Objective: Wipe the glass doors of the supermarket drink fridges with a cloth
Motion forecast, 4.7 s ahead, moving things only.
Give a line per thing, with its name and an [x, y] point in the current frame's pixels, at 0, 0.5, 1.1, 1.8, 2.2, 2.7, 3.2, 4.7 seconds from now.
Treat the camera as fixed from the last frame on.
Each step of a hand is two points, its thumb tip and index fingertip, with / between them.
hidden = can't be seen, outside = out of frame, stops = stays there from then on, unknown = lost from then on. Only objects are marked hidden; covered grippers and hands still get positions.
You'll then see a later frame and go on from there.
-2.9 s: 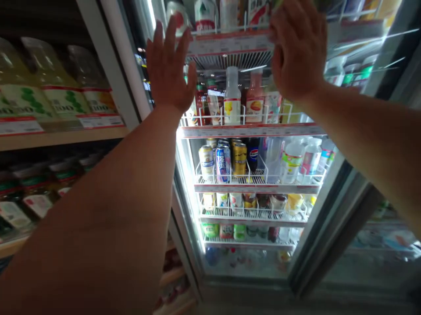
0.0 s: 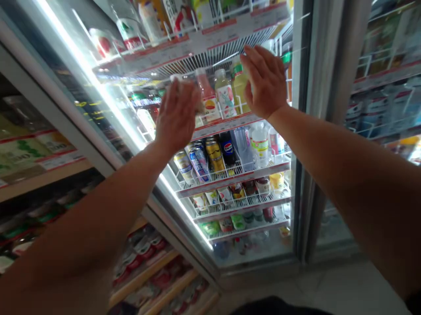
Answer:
crumpled beige patterned cloth: [192, 100] [175, 117] [129, 126] [178, 162] [204, 147] [222, 144] [212, 105] [225, 106]
left hand: [190, 110]/[194, 88] [175, 130]/[183, 114] [144, 143]/[139, 125] [175, 167]/[183, 156] [195, 154]/[205, 143] [214, 148]/[228, 139] [215, 125]/[225, 109] [224, 129]/[221, 95]
right hand: [248, 85]/[239, 56] [249, 84]/[241, 57] [249, 85]/[239, 57] [249, 86]/[240, 57] [250, 84]/[240, 57] [251, 84]/[241, 56] [252, 85]/[241, 55] [237, 115]/[224, 104]

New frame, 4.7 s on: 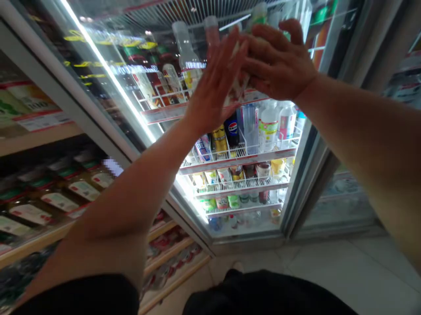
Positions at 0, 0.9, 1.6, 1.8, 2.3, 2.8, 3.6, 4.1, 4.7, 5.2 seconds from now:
crumpled beige patterned cloth: [241, 70] [213, 80] [197, 105] [203, 139] [240, 111] [278, 63] [261, 16] outside [238, 47] [265, 118]
left hand: [237, 98]/[239, 51] [165, 106]/[149, 69] [165, 103]/[149, 69] [165, 103]/[149, 70] [163, 106]/[148, 70] [165, 110]/[148, 68] [162, 106]/[146, 69] [165, 106]/[148, 72] [163, 105]/[143, 69] unknown
right hand: [252, 84]/[237, 68] [210, 115]/[199, 103] [199, 129]/[185, 118] [201, 149]/[188, 144] [243, 129]/[230, 122] [275, 96]/[264, 76] [256, 53]/[243, 17] [244, 27]/outside [237, 77]/[222, 55] [262, 133]/[252, 122]

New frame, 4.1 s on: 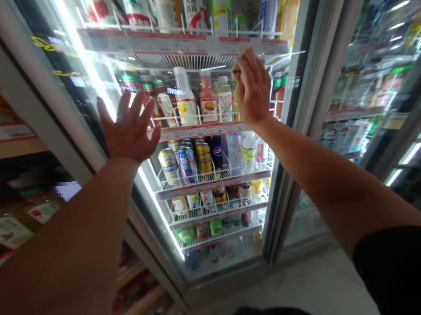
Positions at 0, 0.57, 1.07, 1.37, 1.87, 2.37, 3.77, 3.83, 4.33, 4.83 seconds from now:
crumpled beige patterned cloth: [243, 68] [232, 96] [250, 146] [250, 137] [362, 74] [352, 108] [389, 82] [398, 85] [365, 93] [359, 87]
right hand: [237, 86]/[230, 67] [230, 115]/[220, 99] [249, 158]/[240, 149] [247, 149]/[239, 143] [354, 89]/[349, 69] [349, 114]/[347, 102] [408, 82]/[383, 80] [400, 86]/[384, 81] [396, 83]/[406, 63] [394, 86]/[416, 59]

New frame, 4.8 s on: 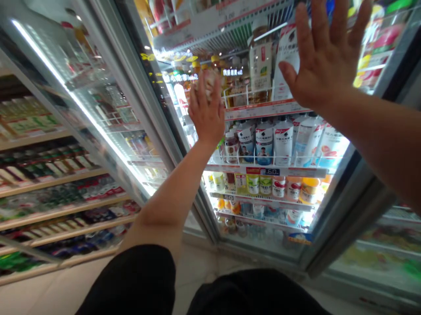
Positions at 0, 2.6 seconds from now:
crumpled beige patterned cloth: [208, 86] [239, 94]
left hand: [222, 108]/[218, 80] [241, 114]/[250, 96]

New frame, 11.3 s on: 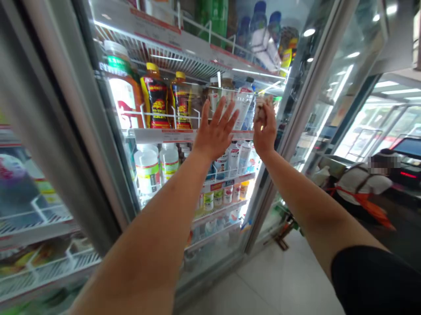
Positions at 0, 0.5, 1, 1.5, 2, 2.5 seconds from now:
crumpled beige patterned cloth: [262, 112] [259, 97] [243, 90] [263, 111] [275, 121] [264, 107]
left hand: [232, 137]/[244, 110] [232, 136]/[239, 111] [228, 131]/[234, 104] [228, 131]/[231, 104] [225, 135]/[229, 107] [226, 133]/[216, 106]
right hand: [259, 122]/[261, 105] [252, 106]/[254, 89] [242, 99]/[234, 86] [259, 123]/[253, 112] [269, 137]/[264, 127] [259, 118]/[255, 100]

